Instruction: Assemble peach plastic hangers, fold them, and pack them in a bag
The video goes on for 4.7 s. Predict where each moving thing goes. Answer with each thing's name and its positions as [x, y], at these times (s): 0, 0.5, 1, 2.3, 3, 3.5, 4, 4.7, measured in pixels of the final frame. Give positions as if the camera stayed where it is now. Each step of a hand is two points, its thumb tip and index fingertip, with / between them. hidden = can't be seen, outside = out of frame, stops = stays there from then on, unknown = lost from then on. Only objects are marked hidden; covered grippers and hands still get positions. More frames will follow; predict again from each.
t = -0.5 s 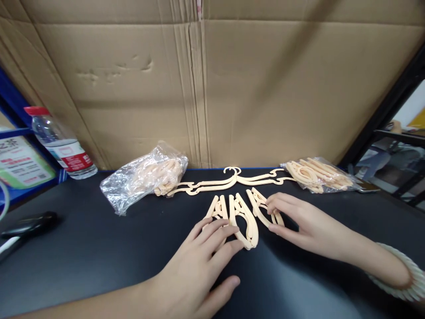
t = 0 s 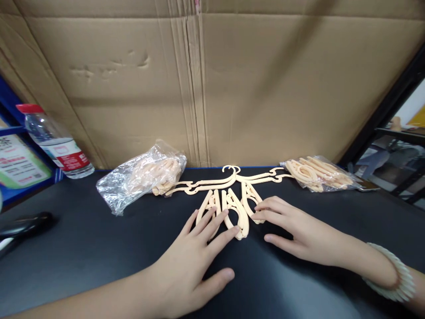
peach folding plastic hanger: [253, 203] [252, 202] [255, 212] stops
peach folding plastic hanger: [234, 181] [234, 181] [234, 181] [246, 163] [239, 191] [233, 188] [230, 185] [224, 185]
left hand: [229, 271]/[240, 228] [224, 260]/[236, 223] [220, 255]/[235, 231] [212, 234]/[223, 218] [184, 193]/[186, 178] [211, 225]/[225, 205] [209, 212]/[207, 208] [209, 210]/[207, 209]
right hand: [268, 237]/[253, 225] [268, 239]/[252, 229] [271, 199]/[264, 196] [278, 180]/[278, 179] [288, 191]/[279, 189] [279, 196]/[269, 191] [290, 190]/[273, 187] [277, 196]/[268, 176]

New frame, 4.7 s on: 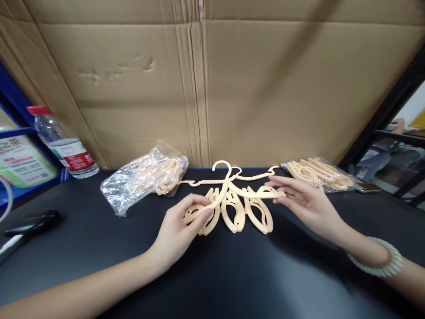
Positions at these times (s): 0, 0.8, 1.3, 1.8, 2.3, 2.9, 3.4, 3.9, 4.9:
peach folding plastic hanger: [227, 184] [235, 224] [235, 220] [238, 230] [239, 227] [245, 232] [278, 188] [273, 208] [274, 210]
left hand: [212, 209]/[210, 208] [210, 203]/[204, 204] [217, 207]/[214, 207] [226, 228]/[228, 213] [225, 222]/[222, 219] [230, 238]/[235, 219] [225, 233]/[234, 230] [227, 254]/[242, 233] [225, 253]/[239, 238]
right hand: [278, 196]/[270, 177] [280, 191]/[277, 182] [265, 235]/[247, 218] [263, 269]/[239, 228] [271, 275]/[245, 226] [275, 276]/[246, 233] [280, 191]/[269, 186] [270, 224]/[264, 196] [252, 175]/[246, 168]

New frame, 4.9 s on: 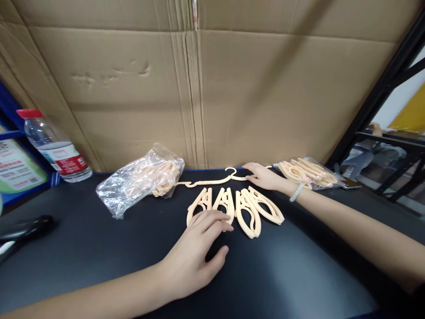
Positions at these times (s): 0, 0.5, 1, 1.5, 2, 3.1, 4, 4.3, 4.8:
peach folding plastic hanger: [231, 176] [231, 177] [236, 166] [265, 173] [249, 182] [239, 182] [233, 180] [231, 178] [235, 188]
left hand: [222, 248]/[234, 234] [222, 247]/[234, 234] [219, 242]/[231, 231] [200, 204]/[195, 190] [185, 195]/[189, 191] [203, 204]/[211, 201] [200, 199]/[206, 201] [200, 199]/[205, 201] [205, 205]/[203, 210]
right hand: [247, 175]/[241, 169] [244, 177]/[244, 178] [257, 168]/[257, 170] [275, 181]/[273, 178] [268, 195]/[262, 191] [271, 195]/[271, 193] [273, 192]/[267, 192] [278, 191]/[271, 171] [280, 191]/[272, 185]

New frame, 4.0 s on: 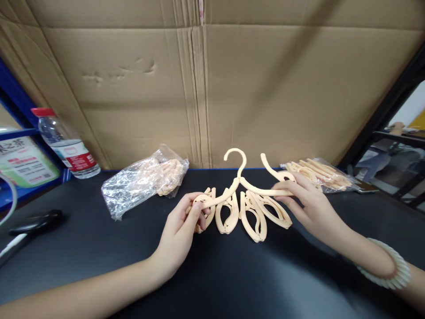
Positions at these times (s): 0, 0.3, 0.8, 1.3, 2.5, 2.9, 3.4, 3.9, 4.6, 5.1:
peach folding plastic hanger: [238, 181] [235, 178] [240, 189] [243, 207] [235, 229] [237, 235] [237, 239] [238, 244] [261, 223] [291, 212]
left hand: [203, 199]/[209, 201] [202, 199]/[208, 201] [208, 205]/[205, 210] [208, 206]/[204, 206] [227, 234]/[220, 197] [226, 232]/[224, 192] [227, 230]/[223, 190] [231, 237]/[235, 213] [226, 235]/[234, 210] [228, 258]/[241, 225]
right hand: [280, 193]/[274, 193] [286, 193]/[278, 171] [289, 193]/[279, 186] [285, 194]/[285, 186] [264, 258]/[239, 227] [268, 284]/[237, 237] [272, 269]/[246, 224] [275, 294]/[241, 241] [274, 227]/[255, 207] [278, 209]/[275, 199]

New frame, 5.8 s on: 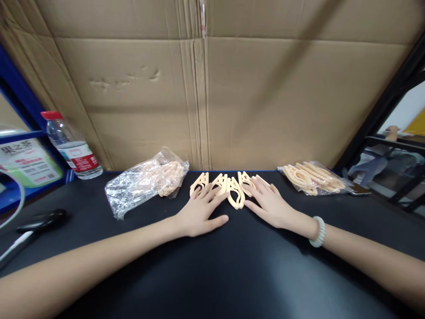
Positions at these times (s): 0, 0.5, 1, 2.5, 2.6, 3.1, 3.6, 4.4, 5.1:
clear plastic bag: [143, 182] [145, 180] [175, 177] [231, 222] [232, 223] [234, 224] [232, 221] [237, 221] [236, 222]
left hand: [227, 220]/[228, 195] [181, 182]/[174, 159] [182, 192]/[191, 180] [210, 245]/[215, 253] [212, 249]/[214, 258] [194, 267]/[228, 261] [208, 241]/[223, 239] [209, 242]/[236, 231] [209, 242]/[235, 232]
right hand: [246, 201]/[241, 186] [251, 199]/[245, 192] [253, 196]/[248, 195] [251, 273]/[255, 256] [252, 266]/[254, 254] [257, 227]/[256, 234] [252, 232]/[235, 223] [291, 196]/[262, 182] [286, 195]/[260, 185]

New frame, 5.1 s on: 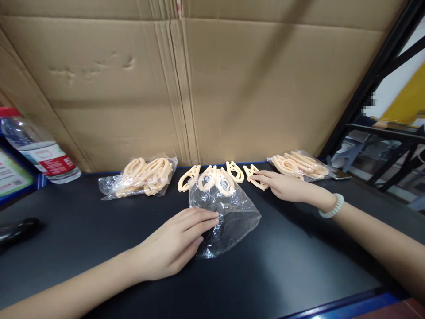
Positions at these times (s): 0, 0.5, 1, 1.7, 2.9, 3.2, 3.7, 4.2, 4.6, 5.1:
peach folding plastic hanger: [256, 177] [261, 193] [257, 192] [245, 190] [236, 214] [231, 211] [229, 205] [227, 204] [226, 207] [226, 207]
left hand: [198, 238]/[223, 225] [199, 238]/[223, 224] [199, 238]/[222, 225] [199, 239]/[223, 226] [204, 254]/[232, 229] [203, 254]/[232, 227] [201, 254]/[230, 227] [201, 255]/[231, 228] [201, 255]/[231, 230] [201, 256]/[229, 232]
right hand: [274, 185]/[249, 177] [283, 190]/[250, 184] unknown

